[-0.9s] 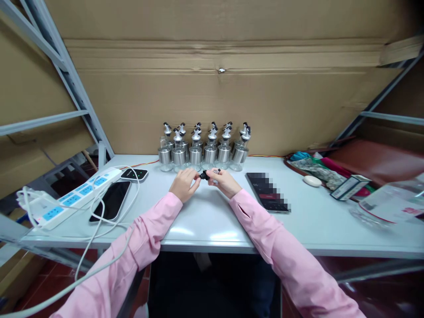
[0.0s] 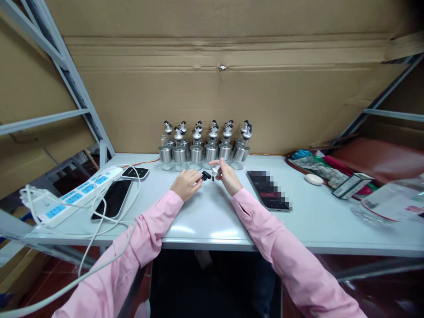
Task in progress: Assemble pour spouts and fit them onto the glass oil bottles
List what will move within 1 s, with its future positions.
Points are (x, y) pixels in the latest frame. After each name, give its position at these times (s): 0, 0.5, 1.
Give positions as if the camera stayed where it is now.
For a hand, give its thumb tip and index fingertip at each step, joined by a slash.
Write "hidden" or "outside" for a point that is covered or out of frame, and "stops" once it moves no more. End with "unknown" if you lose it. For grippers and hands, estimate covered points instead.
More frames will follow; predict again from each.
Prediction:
right hand: (218, 157)/(209, 165) (214, 161)/(209, 169) (208, 167)/(207, 173)

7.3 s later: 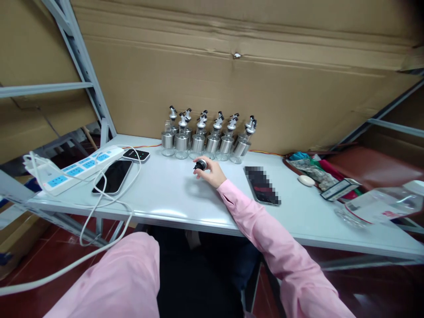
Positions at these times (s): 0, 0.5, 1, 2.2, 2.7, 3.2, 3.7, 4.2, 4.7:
silver and black pour spout: (201, 165) (200, 166) (206, 165) (206, 159) (205, 157) (208, 157) (205, 161) (204, 162) (203, 164)
right hand: (195, 171)/(193, 163) (195, 172)/(193, 163) (193, 168)/(194, 163) (205, 157)/(201, 159) (205, 158)/(201, 153) (204, 163)/(205, 153) (208, 165)/(206, 159) (207, 167)/(204, 160) (205, 167)/(201, 161)

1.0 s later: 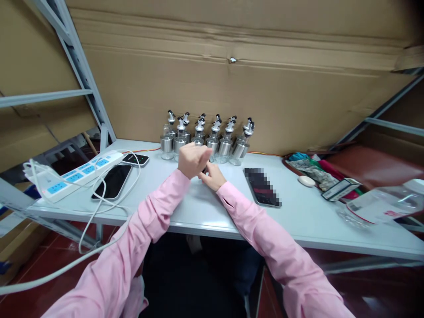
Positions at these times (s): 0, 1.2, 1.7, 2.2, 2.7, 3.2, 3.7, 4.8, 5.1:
left hand: (210, 153)/(200, 164) (206, 166)/(200, 164) (200, 163)/(200, 162) (200, 163)/(199, 162) (202, 169)/(201, 169) (201, 170)/(198, 172) (201, 171)/(196, 172) (204, 171)/(208, 163) (200, 171)/(203, 167)
right hand: (193, 171)/(194, 166) (204, 160)/(200, 163) (205, 161)/(200, 156) (204, 166)/(204, 156) (207, 169)/(205, 162) (207, 170)/(204, 164) (204, 170)/(200, 164) (206, 167)/(206, 164) (209, 169)/(211, 168)

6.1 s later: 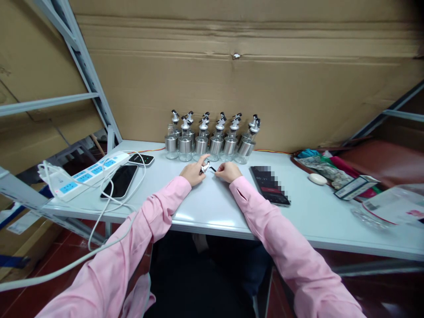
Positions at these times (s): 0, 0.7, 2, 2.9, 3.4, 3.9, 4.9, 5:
silver and black pour spout: (205, 166) (205, 165) (208, 167) (213, 166) (222, 168) (221, 167) (231, 151) (235, 146)
small black spout lever cap: (213, 169) (209, 162) (209, 160) hidden hidden hidden hidden hidden
glass oil bottle with steel sleeve: (171, 145) (171, 145) (171, 145) (171, 145) (171, 145) (189, 160) (209, 163) (209, 166)
left hand: (201, 175)/(209, 156) (201, 173)/(207, 154) (207, 173)/(208, 158) (202, 165)/(201, 154) (153, 148)/(156, 144) (186, 148)/(191, 147) (213, 178)/(207, 160) (213, 182)/(210, 166)
right hand: (216, 174)/(218, 174) (211, 169)/(213, 168) (211, 165)/(209, 166) (212, 157)/(212, 165) (218, 157)/(215, 159) (218, 156)/(216, 156) (233, 143)/(232, 143) (238, 137)/(238, 136)

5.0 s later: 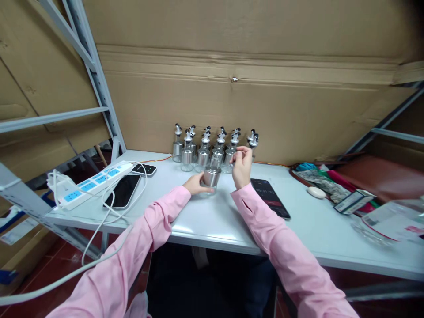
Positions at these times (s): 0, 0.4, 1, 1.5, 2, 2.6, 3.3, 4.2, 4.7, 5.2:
silver and black pour spout: (235, 158) (222, 150) (222, 156) (218, 158) (213, 161) (189, 146) (174, 135) stops
glass oil bottle with steel sleeve: (211, 177) (211, 184) (212, 184) (212, 184) (210, 184) (189, 167) (175, 155) stops
left hand: (215, 192)/(211, 177) (214, 205)/(211, 191) (215, 206)/(210, 193) (215, 206)/(209, 193) (216, 202)/(215, 186) (192, 166)/(183, 161) (176, 164)/(172, 160) (187, 163)/(167, 150) (185, 161)/(173, 147) (171, 148)/(173, 148)
right hand: (238, 150)/(238, 149) (220, 142)/(218, 137) (224, 144)/(225, 141) (215, 149)/(211, 148) (210, 150)/(208, 151) (199, 151)/(196, 147) (205, 166)/(202, 161) (241, 161)/(244, 156) (233, 161)/(255, 158) (239, 167)/(251, 159)

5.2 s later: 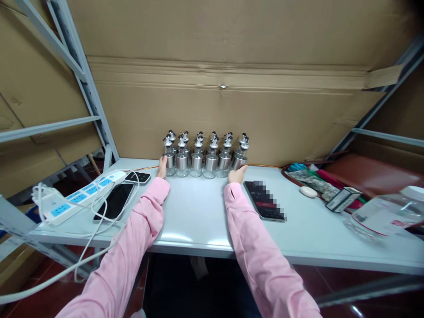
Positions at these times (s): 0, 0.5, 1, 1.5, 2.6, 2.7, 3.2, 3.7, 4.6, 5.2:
silver and black pour spout: (168, 141) (168, 141) (168, 141) (168, 141) (168, 141) (168, 141) (168, 141) (168, 141) (171, 146) (197, 159)
glass oil bottle with steel sleeve: (170, 161) (169, 161) (169, 161) (169, 161) (169, 161) (169, 161) (169, 161) (169, 161) (170, 165) (197, 180)
left hand: (165, 156)/(167, 155) (179, 163)/(172, 152) unknown
right hand: (233, 171)/(244, 163) (231, 170)/(232, 170) unknown

